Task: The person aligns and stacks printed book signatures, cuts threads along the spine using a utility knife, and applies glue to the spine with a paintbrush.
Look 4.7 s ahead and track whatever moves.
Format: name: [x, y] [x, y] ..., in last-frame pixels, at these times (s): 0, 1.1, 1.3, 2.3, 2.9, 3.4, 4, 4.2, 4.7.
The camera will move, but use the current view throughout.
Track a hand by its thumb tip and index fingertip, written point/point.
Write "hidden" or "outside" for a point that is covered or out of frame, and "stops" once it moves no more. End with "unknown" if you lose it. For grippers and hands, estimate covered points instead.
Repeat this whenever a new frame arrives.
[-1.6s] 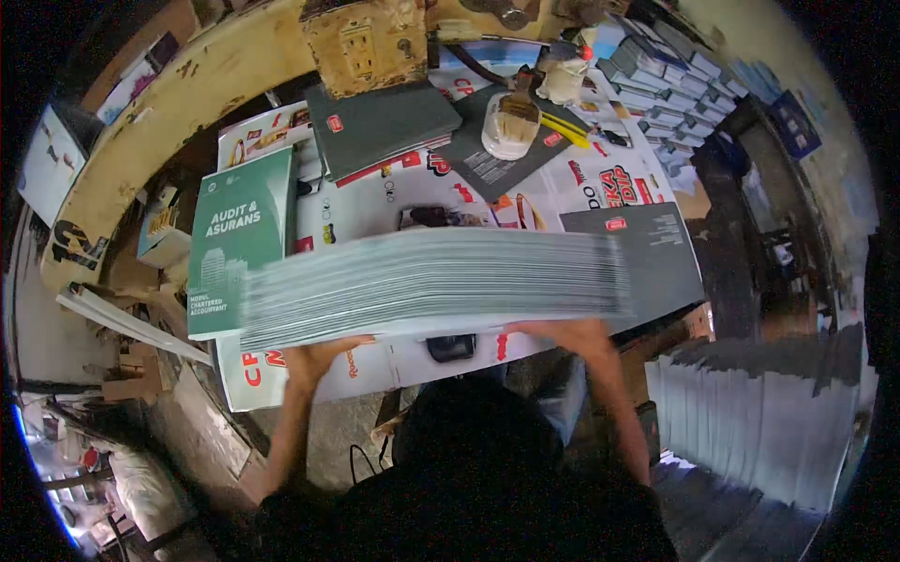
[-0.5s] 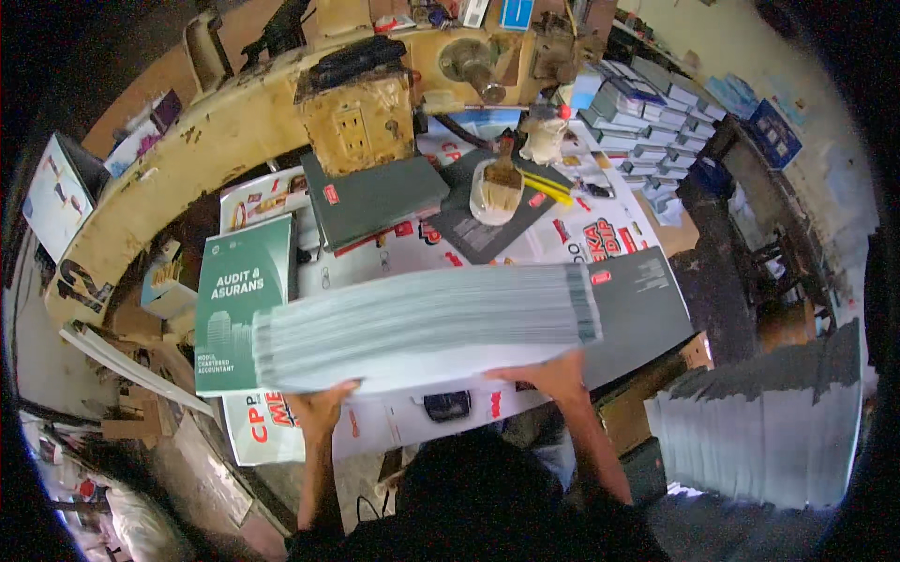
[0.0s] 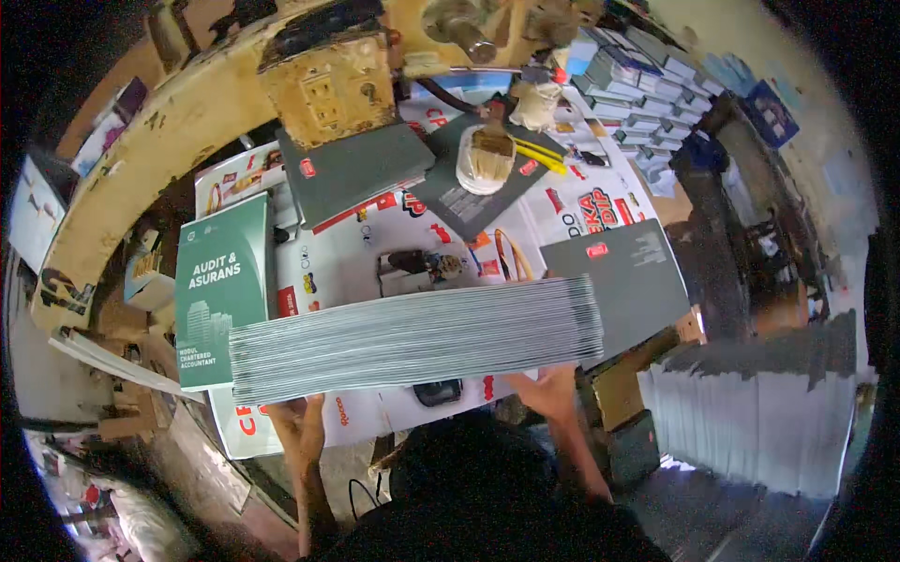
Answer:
stack of sewn book signatures: [419, 337] [420, 326] [417, 322] [445, 283] [463, 313] [475, 344] [465, 332] [453, 343] [463, 327]
left hand: [320, 394]/[288, 366] [344, 374]/[296, 349] [359, 384]/[322, 350] [358, 399]/[260, 251] [401, 419]/[321, 326] [387, 430]/[310, 347] [373, 422]/[334, 367] [365, 423]/[331, 364] [380, 415]/[337, 290]
right hand: [499, 375]/[517, 335] [491, 359]/[535, 292] [504, 351]/[611, 240] [477, 369]/[510, 316] [480, 377]/[510, 324] [512, 363]/[512, 341] [494, 385]/[504, 342] [504, 379]/[504, 351] [462, 381]/[493, 312]

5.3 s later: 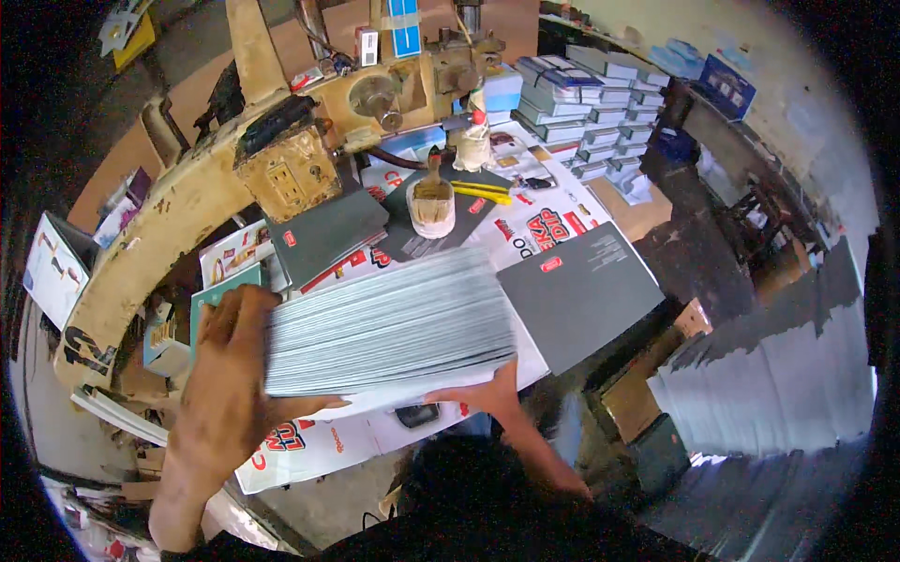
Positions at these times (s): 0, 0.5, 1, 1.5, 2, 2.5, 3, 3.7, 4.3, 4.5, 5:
stack of sewn book signatures: [387, 332] [381, 366] [399, 360] [413, 368] [427, 378] [403, 382] [413, 382] [414, 385] [361, 392] [354, 380] [375, 380]
left hand: [320, 398]/[270, 313] [355, 422]/[334, 409] [337, 419]/[310, 403] [348, 423]/[325, 403] [372, 431]/[323, 403] [346, 373]/[317, 382] [360, 483]/[341, 454] [352, 473]/[355, 460] [299, 449]/[270, 393] [302, 440]/[269, 385] [351, 447]/[305, 416]
right hand: [434, 393]/[465, 334] [464, 378]/[448, 299] [471, 378]/[492, 326] [496, 386]/[523, 327] [503, 381]/[527, 327] [469, 349]/[475, 320] [452, 357]/[473, 317] [486, 430]/[474, 419] [476, 377]/[428, 316] [467, 362]/[419, 305] [469, 369]/[401, 307]

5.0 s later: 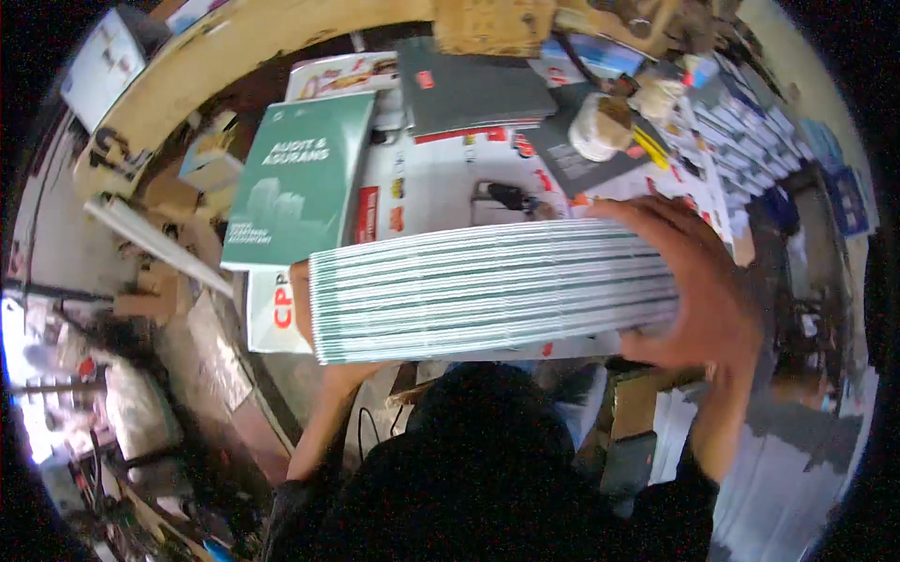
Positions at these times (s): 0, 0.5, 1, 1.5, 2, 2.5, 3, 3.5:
stack of sewn book signatures: [492, 289] [500, 287] [492, 291] [486, 287] [486, 292] [516, 291] [495, 291] [475, 294]
yellow utility knife: [650, 148] [650, 148] [650, 148] [650, 148] [650, 148] [650, 148] [667, 166] [749, 358]
left hand: [407, 345]/[362, 290] [433, 329]/[352, 269] [441, 344]/[341, 257] [446, 365]/[344, 254] [432, 362]/[343, 265] [402, 356]/[304, 259] [436, 391]/[357, 268] [411, 371]/[350, 275]
right hand: [624, 335]/[598, 230] [489, 396]/[489, 391] [445, 391]/[449, 341] [445, 355]/[440, 340] [586, 301]/[602, 283] [708, 177]/[709, 165] [675, 186]/[672, 173] [721, 377]/[732, 329]

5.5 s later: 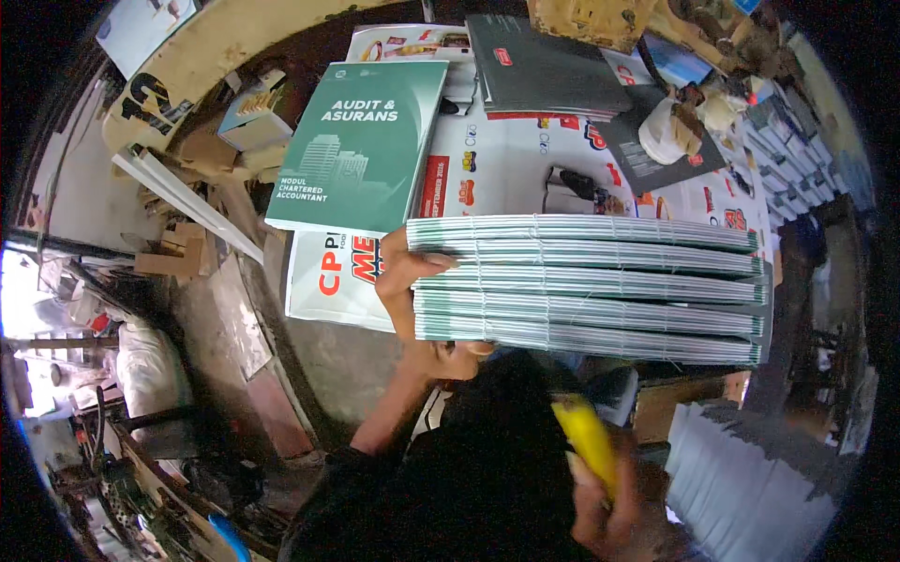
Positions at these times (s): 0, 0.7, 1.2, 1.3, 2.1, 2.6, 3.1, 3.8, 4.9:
stack of sewn book signatures: [588, 288] [617, 285] [572, 279] [578, 279] [594, 280] [589, 295] [591, 291] [593, 280] [601, 286]
yellow utility knife: [586, 436] [561, 269] [597, 290] [627, 300] [520, 401] [533, 420] [644, 336] [643, 380] [750, 424]
left hand: [501, 339]/[431, 258] [513, 331]/[445, 248] [500, 312]/[449, 248] [494, 319]/[440, 240] [499, 343]/[435, 256] [489, 343]/[432, 261] [495, 346]/[439, 256] [505, 323]/[438, 247] [493, 309]/[429, 241]
right hand: [578, 478]/[597, 427] [532, 326]/[557, 291] [555, 352]/[591, 306] [566, 354]/[612, 311] [519, 427]/[529, 406] [529, 450]/[557, 407] [555, 371]/[594, 317] [545, 374]/[600, 335] [686, 427]/[719, 411]

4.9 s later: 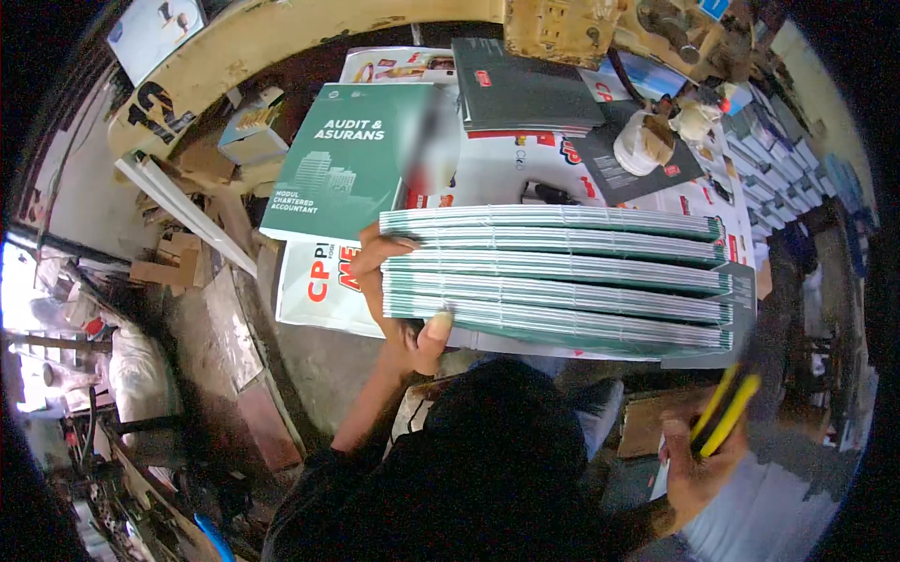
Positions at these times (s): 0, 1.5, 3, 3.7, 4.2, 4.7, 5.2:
stack of sewn book signatures: [555, 281] [552, 267] [571, 259] [559, 266] [565, 265] [551, 231] [544, 284]
yellow utility knife: [726, 410] [511, 387] [658, 421] [701, 208] stops
smaller bundle of green-covered book signatures: hidden hidden hidden hidden hidden [807, 183] [601, 50]
left hand: [456, 305]/[399, 245] [468, 310]/[401, 233] [445, 299]/[399, 232] [485, 335]/[358, 222] [478, 369]/[378, 248] [499, 278]/[416, 223] [439, 314]/[402, 282]
right hand: [660, 420]/[693, 401] [500, 410]/[516, 370] [639, 448]/[622, 378] [769, 236]/[773, 218] [596, 345]/[619, 284] unknown

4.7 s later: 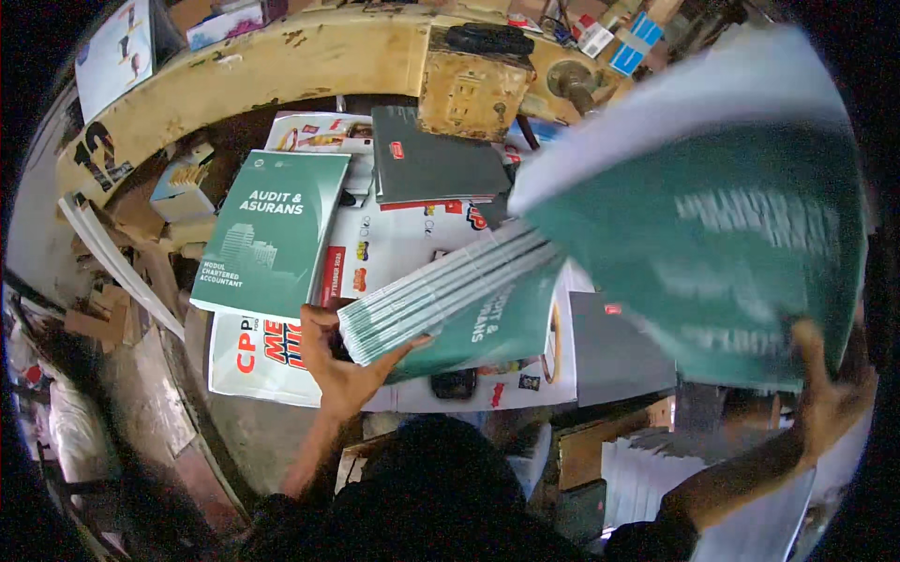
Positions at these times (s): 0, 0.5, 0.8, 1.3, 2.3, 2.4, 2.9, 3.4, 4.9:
stack of sewn book signatures: [457, 302] [456, 347] [472, 380] [463, 345] [463, 340] [461, 330] [452, 327] [434, 327] [416, 286]
smaller bundle of green-covered book signatures: [703, 225] [487, 166] [464, 159] [464, 296] hidden hidden hidden hidden hidden
left hand: [413, 347]/[337, 301] [363, 382]/[327, 354] [350, 370]/[311, 343] [346, 343]/[281, 300] [321, 350]/[292, 318] [324, 347]/[296, 320] [341, 356]/[320, 326] [314, 353]/[301, 311] [340, 316]/[328, 283]
right hand: [803, 325]/[833, 299] [614, 164]/[633, 111] [538, 186]/[562, 131] [544, 332]/[550, 291] [570, 346]/[618, 296] [562, 347]/[606, 295] [543, 374]/[623, 224] [527, 364]/[565, 282] [492, 398]/[541, 329]

